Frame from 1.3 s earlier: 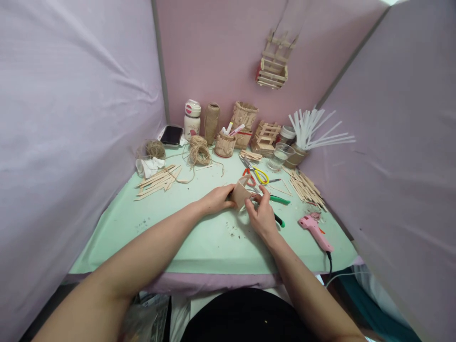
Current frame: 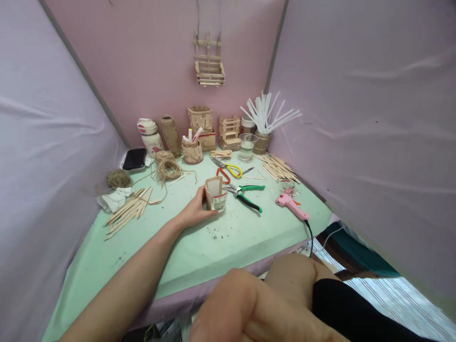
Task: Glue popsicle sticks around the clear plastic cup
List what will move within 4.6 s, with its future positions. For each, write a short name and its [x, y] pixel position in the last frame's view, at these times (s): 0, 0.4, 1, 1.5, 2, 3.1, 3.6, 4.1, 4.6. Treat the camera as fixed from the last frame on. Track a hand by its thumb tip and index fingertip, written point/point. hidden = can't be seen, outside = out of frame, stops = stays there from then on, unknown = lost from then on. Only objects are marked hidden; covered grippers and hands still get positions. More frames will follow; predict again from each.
left hand: [218, 212]/[212, 185] [218, 209]/[212, 189] [216, 212]/[212, 187] [210, 208]/[213, 192] [217, 212]/[216, 193] [219, 215]/[215, 195] [220, 216]/[218, 193] stops

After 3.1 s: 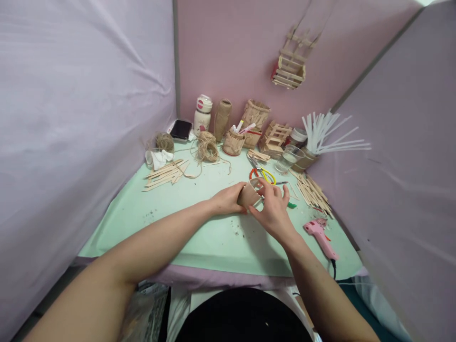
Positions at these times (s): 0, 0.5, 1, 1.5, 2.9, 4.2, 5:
left hand: [248, 212]/[249, 191] [248, 213]/[252, 191] [248, 213]/[251, 195] [248, 213]/[251, 194] [243, 208]/[243, 187] [259, 194]/[255, 188] [260, 192]/[254, 189]
right hand: [251, 203]/[256, 179] [254, 204]/[252, 181] [256, 201]/[256, 180] [257, 198]/[259, 177] [334, 195]/[334, 194] [281, 218]/[277, 223] [277, 218]/[273, 218]

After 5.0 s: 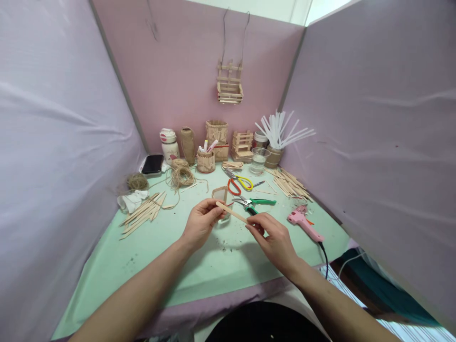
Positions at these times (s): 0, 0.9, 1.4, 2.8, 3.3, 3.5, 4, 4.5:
wooden popsicle stick: [233, 213] [225, 210] [205, 224] [205, 231] [204, 227] [203, 226] [201, 222] [200, 220]
pink hot glue gun: [304, 223] [299, 217] [254, 233] [238, 239] [237, 241] stops
left hand: [225, 207]/[223, 204] [216, 200]/[215, 199] [201, 213]/[202, 209] [204, 219]/[206, 215] [201, 213]/[202, 210] [201, 213]/[202, 209] [197, 209]/[198, 206] [196, 208]/[198, 204]
right hand: [249, 225]/[246, 226] [298, 220]/[309, 223] [256, 243]/[243, 245] [240, 252]/[234, 241] [238, 254]/[229, 249] [238, 253]/[231, 249] [238, 255]/[230, 249] [239, 255]/[234, 254]

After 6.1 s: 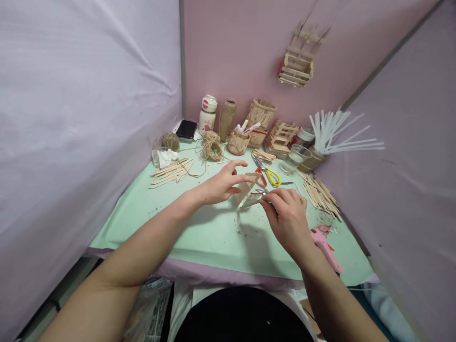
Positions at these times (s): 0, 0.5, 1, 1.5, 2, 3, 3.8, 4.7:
clear plastic cup partly covered with popsicle sticks: [249, 195] [243, 191] [243, 191] [243, 191] [242, 192] [241, 193] [250, 191] [269, 180]
left hand: [237, 187]/[255, 181] [242, 192]/[256, 190] [242, 192]/[256, 189] [244, 191]/[254, 189] [246, 190]/[253, 191] [246, 193]/[250, 192] [251, 194]/[247, 195] [259, 171]/[255, 171]
right hand: [262, 200]/[262, 203] [255, 198]/[254, 200] [253, 195]/[254, 198] [254, 191]/[254, 195] [254, 190]/[253, 193] [252, 191]/[253, 193] [255, 193]/[260, 187] [271, 195]/[270, 183]

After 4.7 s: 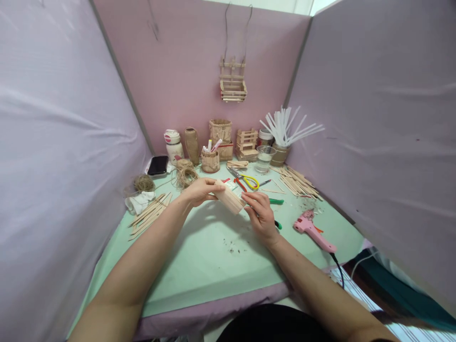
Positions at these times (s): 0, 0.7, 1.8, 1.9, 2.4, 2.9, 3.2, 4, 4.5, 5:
left hand: [228, 188]/[226, 187] [230, 191]/[228, 191] [228, 199]/[226, 198] [229, 203]/[227, 203] [230, 205]/[228, 206] [229, 206]/[229, 205] [229, 205]/[229, 205] [225, 205]/[228, 207] stops
right hand: [246, 206]/[240, 195] [243, 211]/[233, 199] [246, 205]/[243, 197] [245, 206]/[242, 199] [243, 208]/[238, 202] [237, 210]/[228, 198] [236, 210]/[229, 198] [234, 209]/[231, 196] [234, 209]/[231, 198] [232, 214]/[231, 196]

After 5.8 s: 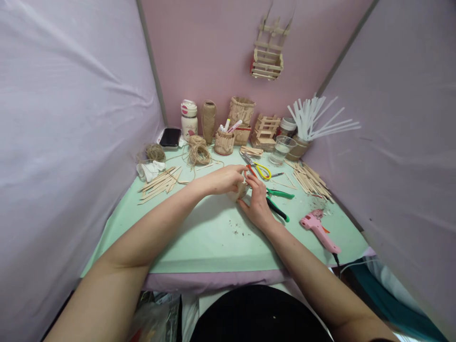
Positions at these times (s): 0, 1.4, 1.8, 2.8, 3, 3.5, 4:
left hand: [235, 186]/[237, 191] [236, 182]/[233, 176] [237, 183]/[234, 176] [236, 189]/[239, 191] [238, 190]/[248, 189] [237, 214]/[235, 184] [235, 207]/[236, 186]
right hand: [241, 198]/[244, 179] [246, 195]/[246, 178] [245, 195]/[246, 178] [236, 203]/[248, 176] [236, 204]/[247, 175] [242, 207]/[245, 182] [241, 207]/[243, 185]

